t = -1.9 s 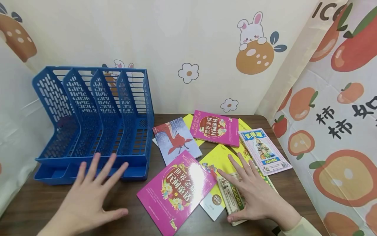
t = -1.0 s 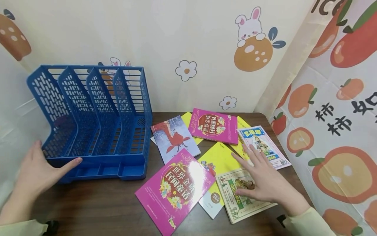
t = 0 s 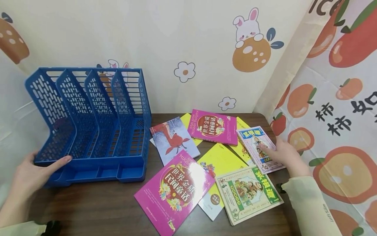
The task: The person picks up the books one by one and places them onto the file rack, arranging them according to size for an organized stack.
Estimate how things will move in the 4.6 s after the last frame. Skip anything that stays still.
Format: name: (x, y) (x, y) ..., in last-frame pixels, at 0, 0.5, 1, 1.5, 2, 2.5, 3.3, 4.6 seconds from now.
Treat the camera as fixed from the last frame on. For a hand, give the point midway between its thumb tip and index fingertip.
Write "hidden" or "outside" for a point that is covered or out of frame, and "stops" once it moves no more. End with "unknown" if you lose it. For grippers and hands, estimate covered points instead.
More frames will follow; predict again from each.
small pale pink book with blue title banner: (261, 149) (261, 149) (261, 150) (266, 148) (274, 132) (256, 118) (224, 112) (144, 121)
left hand: (47, 157) (46, 157) (46, 156) (46, 156) (46, 157) (47, 157) (45, 146) (123, 119)
right hand: (271, 142) (267, 149) (267, 149) (275, 144) (286, 125) (273, 114) (239, 107) (165, 112)

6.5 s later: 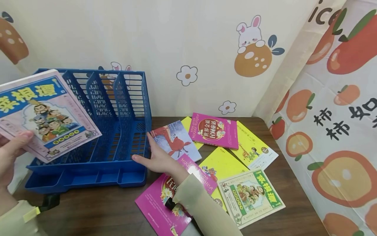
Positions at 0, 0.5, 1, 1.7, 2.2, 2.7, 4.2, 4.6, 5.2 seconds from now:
small pale pink book with blue title banner: hidden hidden (32, 118) (52, 126) (47, 127) (51, 121) stops

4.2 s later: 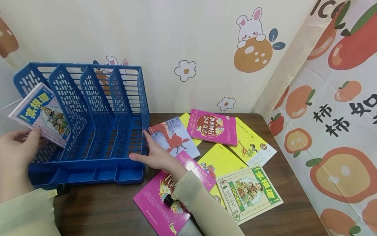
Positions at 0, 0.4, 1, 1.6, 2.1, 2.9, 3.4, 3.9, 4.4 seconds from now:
left hand: (25, 131) (26, 138) (38, 150) (41, 149) (40, 151) stops
right hand: (135, 141) (135, 142) (135, 142) (135, 142) (145, 144) (218, 116) (213, 119) stops

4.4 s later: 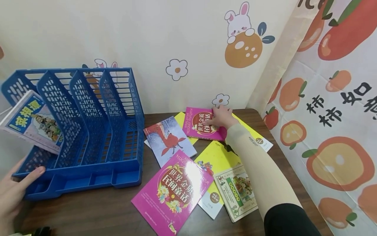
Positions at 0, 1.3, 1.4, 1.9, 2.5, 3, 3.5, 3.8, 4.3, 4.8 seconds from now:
thick magenta fairy-tale book: (206, 124) (212, 121) (213, 119) (212, 112) (197, 126) (187, 131) (176, 138) (168, 138) (153, 141) (142, 145)
right hand: (208, 116) (216, 111) (218, 109) (226, 105) (216, 120) (206, 129) (196, 132) (188, 131) (175, 131) (166, 136)

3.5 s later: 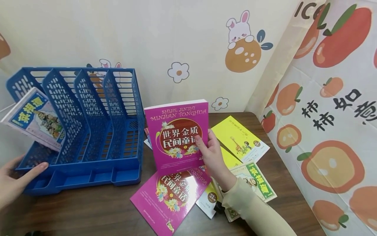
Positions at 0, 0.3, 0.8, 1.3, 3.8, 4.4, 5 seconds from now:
thick magenta fairy-tale book: (178, 136) (171, 136) (157, 138) (146, 142) (26, 108) (61, 110) (71, 115)
left hand: (27, 158) (21, 153) (102, 141) (133, 146) (3, 111) (54, 111) (71, 118)
right hand: (197, 132) (189, 131) (176, 131) (168, 135) (132, 144) stops

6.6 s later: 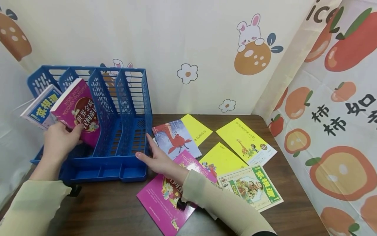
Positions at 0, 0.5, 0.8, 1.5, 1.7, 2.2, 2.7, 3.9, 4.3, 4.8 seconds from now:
left hand: (75, 121) (75, 120) (75, 121) (30, 135) (25, 141) (38, 148) (45, 148) stops

